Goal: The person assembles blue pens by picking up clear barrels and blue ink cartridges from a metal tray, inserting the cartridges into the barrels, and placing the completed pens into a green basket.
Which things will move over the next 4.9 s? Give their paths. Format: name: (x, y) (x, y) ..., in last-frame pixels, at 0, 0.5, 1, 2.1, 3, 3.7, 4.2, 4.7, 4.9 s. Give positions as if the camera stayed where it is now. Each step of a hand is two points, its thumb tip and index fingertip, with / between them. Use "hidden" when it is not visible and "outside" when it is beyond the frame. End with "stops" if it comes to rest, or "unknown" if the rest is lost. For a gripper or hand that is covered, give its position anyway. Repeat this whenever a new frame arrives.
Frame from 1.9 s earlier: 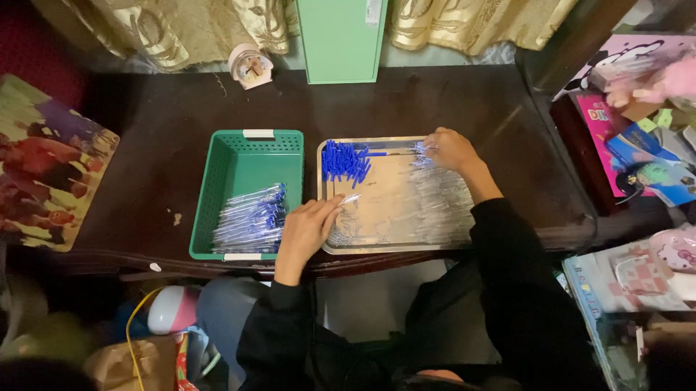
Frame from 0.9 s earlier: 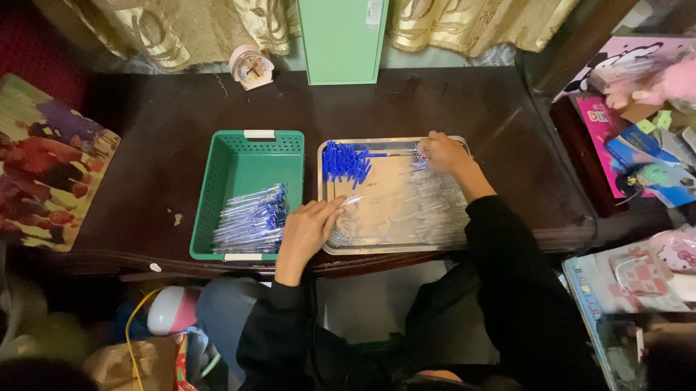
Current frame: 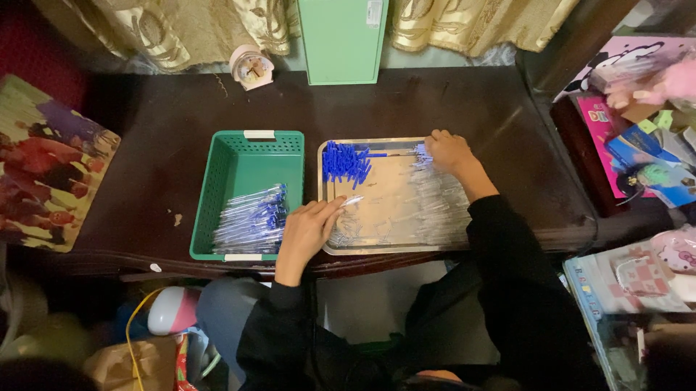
thin blue ink cartridge: (425, 146) (419, 145) (391, 167) (359, 195) (348, 204) (351, 203) stops
right hand: (435, 155)/(432, 148) (424, 148)/(421, 143) (392, 171)/(386, 171) (370, 193)/(359, 194) (369, 209)/(335, 200) (369, 185)/(355, 177) (372, 164)/(361, 155) (374, 163)/(366, 159) (375, 162)/(368, 158)

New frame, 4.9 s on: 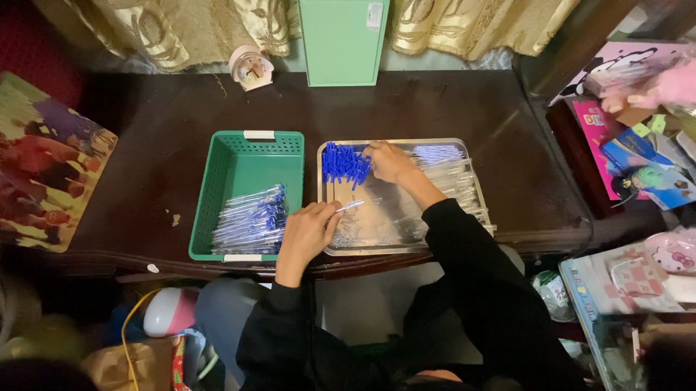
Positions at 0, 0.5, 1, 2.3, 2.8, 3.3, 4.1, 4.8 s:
blue pen cap: hidden (370, 159) (371, 159) (362, 196) (362, 197) (363, 198) (367, 205) (350, 213)
right hand: (375, 164)/(369, 160) (376, 164)/(370, 161) (377, 162)/(376, 158) (367, 198)/(354, 194) (365, 199)/(358, 195) (365, 199)/(360, 196) (364, 214)/(354, 198) (353, 223)/(342, 207)

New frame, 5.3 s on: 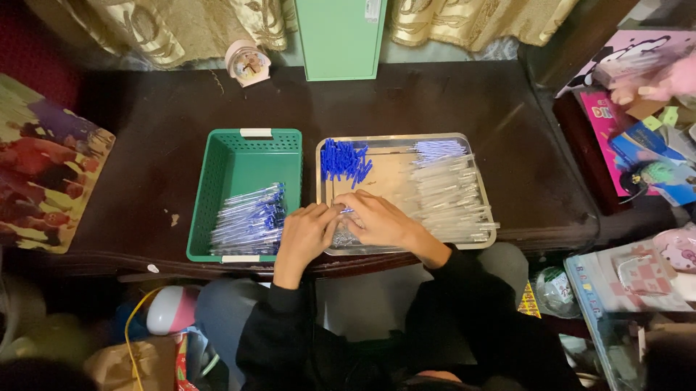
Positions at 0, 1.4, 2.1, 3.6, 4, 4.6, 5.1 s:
clear pen barrel: (339, 211) (272, 204) (245, 210) hidden hidden hidden hidden
blue pen cap: (347, 211) (296, 196) (271, 199) hidden hidden hidden hidden
left hand: (340, 215)/(336, 220) (281, 204)/(287, 195) (245, 221)/(250, 213) (242, 224)/(247, 215) (362, 217)/(368, 215) (448, 204)/(450, 196) (453, 210)/(455, 201)
right hand: (352, 220)/(337, 202) (399, 172)/(398, 160) (421, 165)/(417, 156) (454, 159)/(454, 152) (453, 162)/(451, 153) (456, 157)/(455, 149) (457, 157)/(456, 149)

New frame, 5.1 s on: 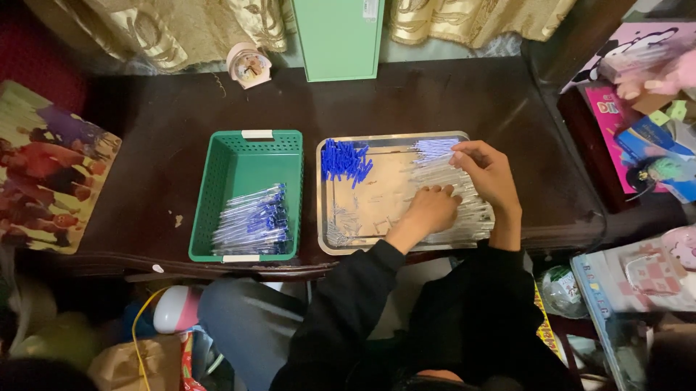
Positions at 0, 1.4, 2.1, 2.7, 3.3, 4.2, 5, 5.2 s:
clear pen barrel: hidden (444, 196) (335, 210) (328, 205) stops
left hand: (453, 209)/(455, 200) (443, 200)/(453, 191) (352, 206)/(362, 193) (329, 206)/(335, 205) stops
right hand: (455, 156)/(453, 147) (450, 156)/(447, 148) (389, 200)/(380, 189) (359, 235)/(350, 223) (359, 237)/(352, 229) stops

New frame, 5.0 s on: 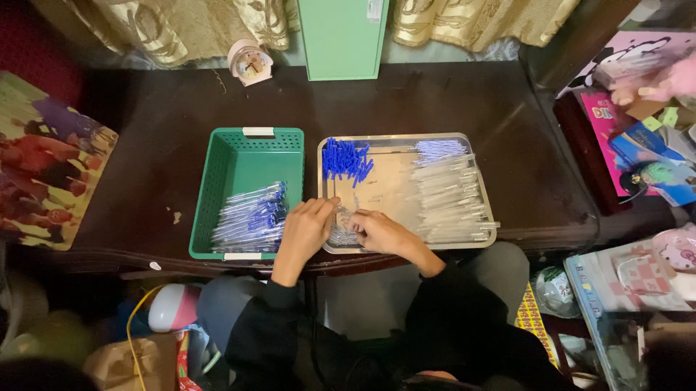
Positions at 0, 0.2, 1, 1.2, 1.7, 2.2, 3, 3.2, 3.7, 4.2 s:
small clear pen tip: hidden hidden hidden hidden hidden hidden hidden (347, 228) (349, 228) (352, 207)
right hand: (361, 237)/(353, 232) (361, 237)/(353, 233) (356, 229)/(350, 232) (357, 228)/(349, 233) (356, 227)/(351, 233) (353, 233)/(348, 225) (350, 232)/(344, 228) (352, 227)/(347, 227) (352, 225)/(348, 229) (356, 212)/(351, 198)

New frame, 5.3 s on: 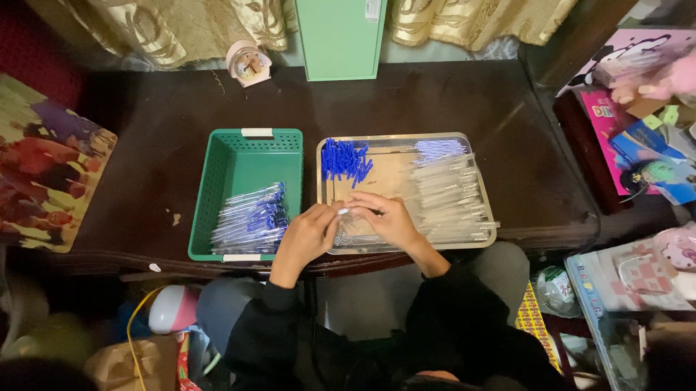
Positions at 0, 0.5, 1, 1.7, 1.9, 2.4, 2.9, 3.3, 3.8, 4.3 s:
thin blue ink cartridge: hidden hidden hidden hidden hidden (422, 143) (420, 143) (405, 142) (356, 200) (355, 200)
right hand: (353, 210)/(349, 193) (353, 206)/(346, 188) (382, 169)/(372, 152) (425, 148)/(422, 142) (427, 148)/(422, 142) (426, 149)/(423, 148) (428, 146)/(425, 149) (415, 155)/(410, 144) (374, 200)/(354, 200) (373, 202)/(352, 201)

